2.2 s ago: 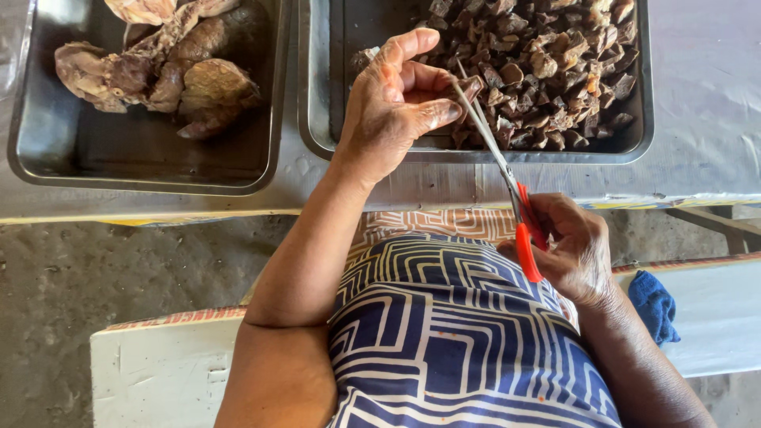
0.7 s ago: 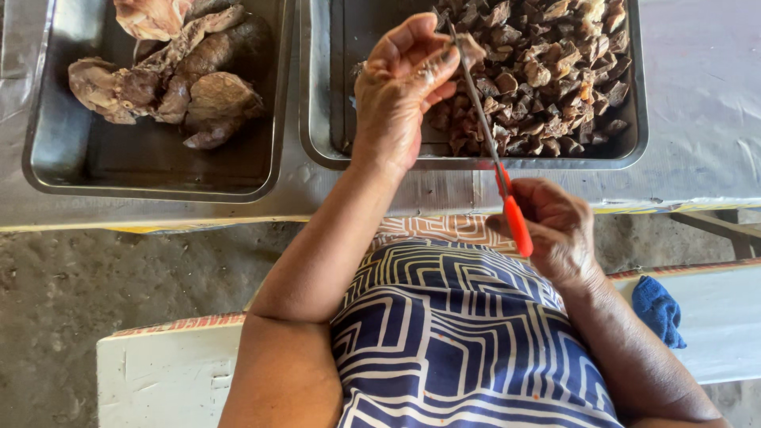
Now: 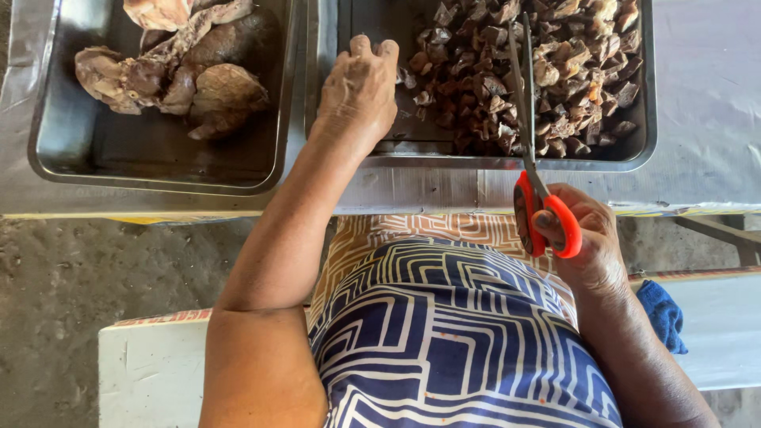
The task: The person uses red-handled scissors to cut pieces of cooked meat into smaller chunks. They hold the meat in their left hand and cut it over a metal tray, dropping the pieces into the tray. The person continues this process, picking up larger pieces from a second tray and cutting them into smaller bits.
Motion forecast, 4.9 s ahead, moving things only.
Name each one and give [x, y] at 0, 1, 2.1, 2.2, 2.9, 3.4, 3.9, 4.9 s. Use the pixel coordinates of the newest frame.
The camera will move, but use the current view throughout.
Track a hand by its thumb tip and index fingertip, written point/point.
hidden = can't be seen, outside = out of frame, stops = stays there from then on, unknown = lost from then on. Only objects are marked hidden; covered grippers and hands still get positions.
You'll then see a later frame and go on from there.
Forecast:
red-handled scissors: [530, 169] [499, 180] [491, 180] [491, 180] [491, 174] [491, 171] [494, 171] [462, 159]
thick brown meat chunk: hidden [449, 84] [449, 90] [447, 87] [456, 101] [464, 93] [464, 105] [444, 108]
left hand: [375, 89]/[380, 48] [433, 101]/[438, 78] [427, 100]/[443, 69] [428, 96]/[442, 61] [450, 114]/[468, 91] [457, 110]/[467, 76] [454, 117]/[468, 97] [426, 119]/[429, 109]
right hand: [538, 216]/[527, 203] [486, 247]/[519, 196] [482, 238]/[507, 213] [485, 236]/[507, 221] [469, 241]/[499, 188] [478, 230]/[495, 197] [471, 243]/[505, 195] [454, 228]/[471, 203]

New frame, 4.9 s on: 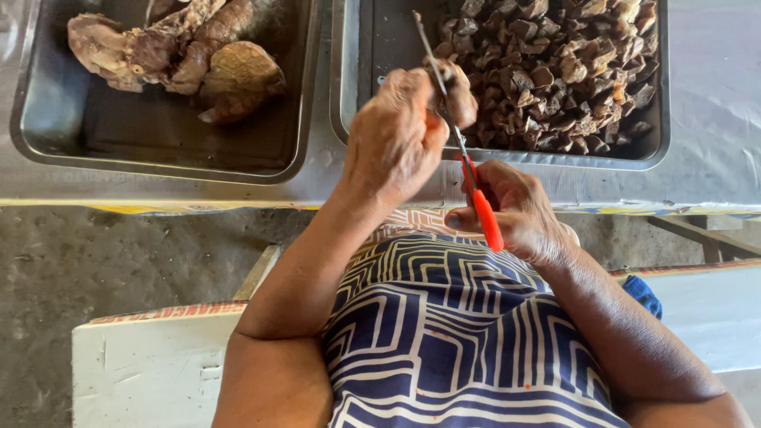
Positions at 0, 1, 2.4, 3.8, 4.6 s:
red-handled scissors: [461, 147] [454, 153] [517, 166] stops
thick brown meat chunk: [449, 93] [426, 86] [486, 95] [494, 94] [476, 79]
left hand: [430, 104]/[434, 93] [406, 107]/[407, 103] [481, 92]/[491, 66] [484, 106]/[492, 79] [460, 95]/[466, 62]
right hand: [452, 219]/[468, 194] [455, 214]/[460, 200] [502, 230]/[525, 208] [489, 221]/[516, 198] [497, 237]/[539, 180]

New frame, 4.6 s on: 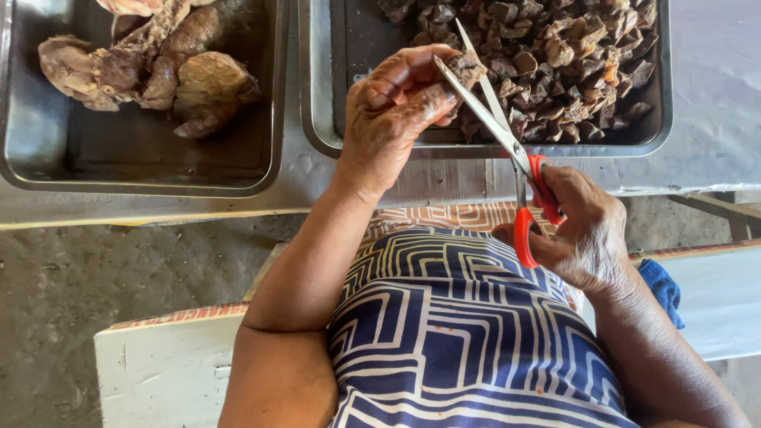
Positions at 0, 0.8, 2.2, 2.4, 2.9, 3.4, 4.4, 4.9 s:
red-handled scissors: [518, 155] [519, 159] [508, 165] [506, 162] [518, 159] [505, 156] [573, 144] [574, 139]
thick brown meat chunk: [461, 71] [444, 67] [466, 88] [457, 81] [444, 57] [476, 69] hidden hidden
dark brown meat chunk: [396, 7] [396, 7] [396, 7] [396, 7] [396, 7] [396, 7] [396, 7] outside
left hand: [445, 89]/[451, 54] [435, 78]/[436, 56] [456, 95]/[457, 74] [451, 89]/[451, 65] [434, 63]/[435, 42] [457, 79]/[461, 60] outside [377, 6]/outside
right hand: [496, 232]/[538, 172] [504, 233]/[538, 181] [494, 238]/[527, 191] [496, 229]/[522, 207] [492, 234]/[532, 184] [483, 232]/[514, 183] [546, 208]/[553, 184] [540, 211]/[552, 181]

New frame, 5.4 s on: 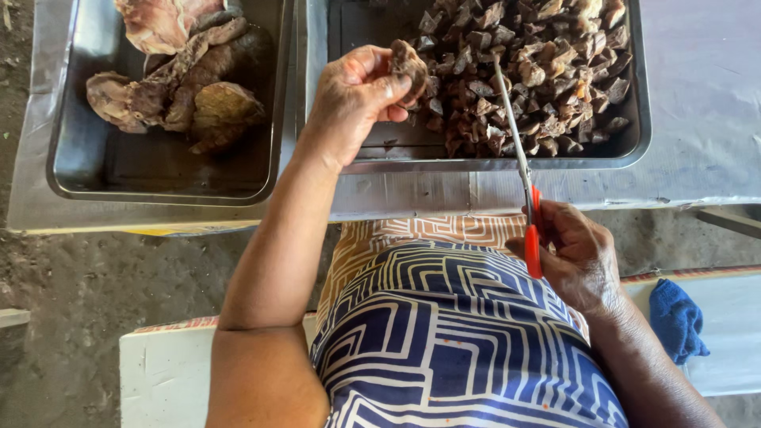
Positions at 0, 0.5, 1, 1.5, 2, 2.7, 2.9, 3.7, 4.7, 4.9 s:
red-handled scissors: [526, 176] [503, 187] [501, 184] [498, 180] [493, 180] [504, 178] [498, 182] [490, 180] [499, 172] [504, 175]
dark brown meat chunk: [408, 73] [428, 131] [436, 131] [435, 111] [436, 113] [396, 102] [399, 112] [423, 127] [401, 108] [397, 95]
left hand: [406, 73]/[411, 67] [443, 137]/[450, 122] [441, 140]/[449, 130] [443, 120]/[454, 110] [442, 127]/[453, 118] [407, 109]/[415, 85] [412, 114]/[417, 94] [434, 123]/[442, 114] [409, 102]/[413, 87] [407, 96]/[411, 76]
right hand: [512, 246]/[529, 211] [497, 256]/[532, 205] [491, 249]/[529, 203] [484, 243]/[515, 205] [482, 238]/[509, 212] [490, 249]/[514, 207] [488, 254]/[517, 202] [486, 243]/[510, 216] [490, 238]/[506, 207] [489, 246]/[517, 201]

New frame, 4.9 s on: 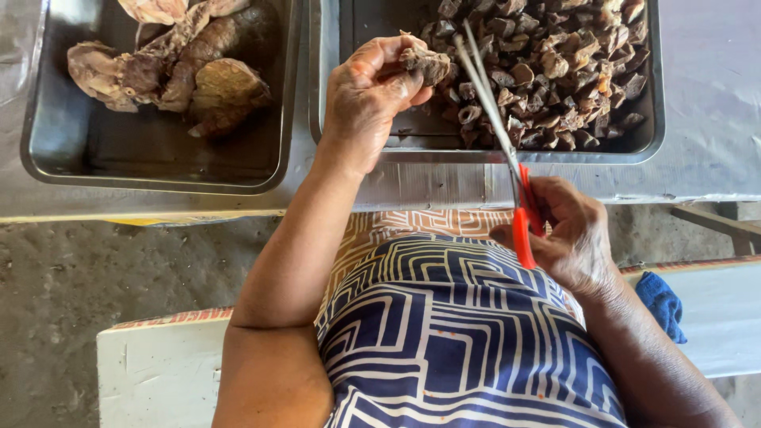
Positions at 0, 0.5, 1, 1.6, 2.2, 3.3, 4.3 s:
red-handled scissors: [512, 159] [495, 164] [517, 161] [493, 161] [657, 103] [732, 73] [718, 80]
dark brown meat chunk: [426, 64] [452, 75] [426, 62] [447, 78] outside hidden hidden
left hand: [418, 69]/[423, 46] [439, 90]/[439, 61] [424, 74]/[425, 36] [440, 84]/[404, 20] [437, 33]/outside outside [400, 97]/[380, 45]
right hand: [495, 233]/[524, 187] [482, 237]/[512, 191] [501, 229]/[528, 192] [482, 234]/[517, 190] [595, 165]/[616, 155] [665, 124]/[685, 121] [661, 141]/[682, 126]

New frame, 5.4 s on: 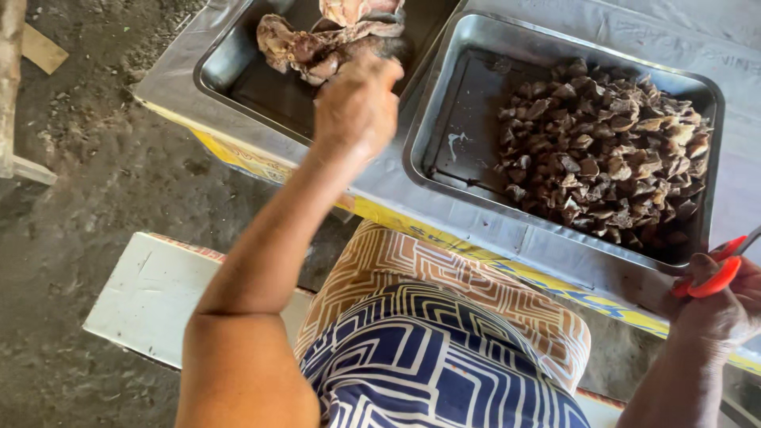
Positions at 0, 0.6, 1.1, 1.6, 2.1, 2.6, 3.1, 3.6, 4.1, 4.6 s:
red-handled scissors: [731, 256] [732, 237] outside [758, 202] [612, 112] [535, 44] [502, 82] [502, 82] [500, 95] [494, 103]
large rounded tan meat slab: [366, 57] [338, 109] [309, 114] [363, 135] [425, 52] outside outside outside [449, 1] [452, 12]
left hand: [387, 96]/[390, 79] [337, 119]/[339, 104] [312, 111]/[293, 89] [367, 140]/[341, 108] [420, 43]/[411, 24] [431, 4]/outside [427, 4]/outside [449, 15]/outside [446, 21]/outside [442, 32]/outside
right hand: [693, 256]/[703, 264] [678, 250]/[696, 256] [688, 244]/[736, 242] [741, 213]/[744, 212] [565, 168]/[603, 155] [509, 103]/[538, 82] [480, 154]/[520, 101] [479, 152]/[520, 101] [483, 160]/[517, 137] [481, 168]/[501, 140]

